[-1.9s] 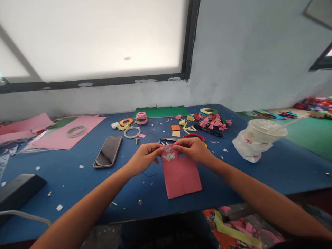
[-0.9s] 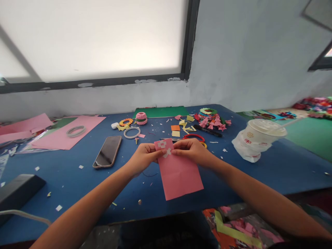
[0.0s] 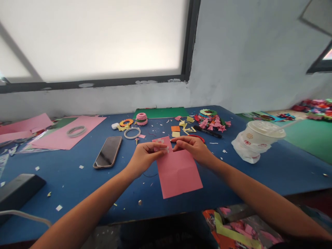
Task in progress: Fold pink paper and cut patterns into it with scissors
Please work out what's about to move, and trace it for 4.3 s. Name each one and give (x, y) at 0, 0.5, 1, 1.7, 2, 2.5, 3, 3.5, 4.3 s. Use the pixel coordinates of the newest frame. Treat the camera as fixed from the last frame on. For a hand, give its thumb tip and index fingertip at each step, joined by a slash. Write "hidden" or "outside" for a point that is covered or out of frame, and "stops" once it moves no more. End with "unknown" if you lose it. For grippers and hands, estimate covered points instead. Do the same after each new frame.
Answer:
pink paper sheet with white cross patterns: (177, 171) (173, 167) (173, 165) (168, 170) (159, 201) (148, 216) (150, 216) (152, 216) (153, 217)
scissors with red and yellow handles: (186, 140) (186, 140) (186, 142) (187, 135) (195, 137) (201, 147) (199, 150) stops
left hand: (168, 152)/(167, 148) (166, 151)/(165, 146) (163, 148)/(163, 143) (160, 150)/(161, 144) (160, 163)/(162, 157) (160, 184)/(165, 178) (162, 187)/(167, 181) (164, 187)/(169, 181) (165, 186)/(170, 181)
right hand: (176, 143)/(170, 142) (182, 138)/(182, 142) (191, 146)/(194, 144) (185, 142)/(191, 138) (195, 135)/(198, 130) (192, 142)/(204, 134) (189, 146)/(204, 136) (191, 146)/(202, 136) (190, 147)/(205, 139)

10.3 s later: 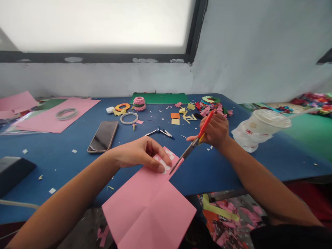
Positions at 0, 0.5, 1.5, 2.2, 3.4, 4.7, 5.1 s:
pink paper sheet with white cross patterns: (149, 205) (150, 206) (149, 205) (148, 204) (148, 204) (158, 156) (162, 144)
scissors with red and yellow handles: (195, 142) (195, 142) (193, 143) (192, 144) (191, 144) (202, 126) (196, 119)
left hand: (165, 170)/(170, 166) (165, 171)/(170, 166) (165, 172)/(170, 166) (164, 171)/(169, 165) (164, 171)/(169, 166) (157, 138)/(160, 133) (153, 126)/(153, 121)
right hand: (187, 138)/(201, 131) (186, 138)/(200, 131) (185, 140)/(200, 133) (185, 140)/(198, 133) (184, 141)/(197, 135) (199, 118)/(210, 119) (197, 115)/(205, 115)

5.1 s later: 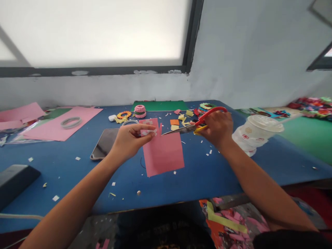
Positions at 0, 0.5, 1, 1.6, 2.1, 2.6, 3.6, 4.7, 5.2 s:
pink paper sheet with white cross patterns: (162, 150) (164, 154) (170, 168) (169, 160) (159, 192) (156, 199) (154, 205) (152, 204) (153, 202)
scissors with red and yellow handles: (194, 126) (192, 122) (166, 145) (186, 127) (199, 132) (196, 145) (190, 152) stops
left hand: (154, 133)/(153, 128) (157, 137)/(156, 132) (165, 147)/(167, 146) (162, 141)/(161, 137) (163, 152)/(164, 147) (164, 166)/(168, 161) (165, 172)/(171, 168) (164, 172)/(170, 168) (164, 168)/(169, 164)
right hand: (195, 122)/(203, 121) (181, 133)/(181, 132) (166, 153)/(173, 154) (177, 135)/(177, 135) (194, 127)/(202, 123) (186, 141)/(198, 134) (181, 148)/(192, 142) (182, 152)/(193, 144) (183, 150)/(193, 141)

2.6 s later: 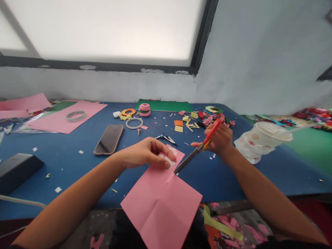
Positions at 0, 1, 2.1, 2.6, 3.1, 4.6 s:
pink paper sheet with white cross patterns: (161, 199) (159, 205) (157, 203) (157, 201) (165, 164) (182, 169)
scissors with red and yellow handles: (201, 147) (195, 154) (193, 156) (194, 154) (210, 119) (198, 126)
left hand: (171, 165)/(174, 161) (171, 172)/(177, 169) (170, 172)/(176, 168) (170, 167)/(175, 164) (165, 142)/(167, 137) (167, 149)/(166, 155)
right hand: (191, 143)/(204, 136) (186, 149)/(198, 144) (187, 153)/(198, 146) (188, 152)/(198, 143) (205, 120)/(213, 124) (182, 137)/(193, 139)

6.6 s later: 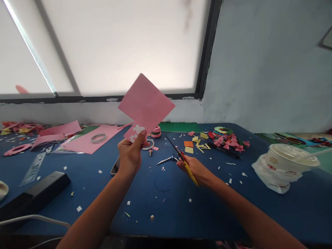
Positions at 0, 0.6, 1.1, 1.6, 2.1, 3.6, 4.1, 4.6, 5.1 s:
pink paper sheet with white cross patterns: (145, 107) (162, 122) (159, 120) (164, 125) (163, 125) (164, 123) (167, 124) (168, 123) (170, 122)
scissors with red and yellow handles: (182, 159) (181, 163) stops
left hand: (145, 132)/(144, 137) (158, 140)/(157, 141) (157, 139)/(155, 140) (161, 141)/(159, 142) (161, 141)/(160, 141) (161, 141)/(160, 143) (164, 143)/(163, 144) (164, 143)/(163, 143) (165, 144)/(163, 146)
right hand: (175, 161)/(182, 168) (174, 167)/(184, 174) (174, 167)/(184, 174) (174, 165)/(183, 174) (174, 165)/(183, 175) (172, 166)/(185, 179) stops

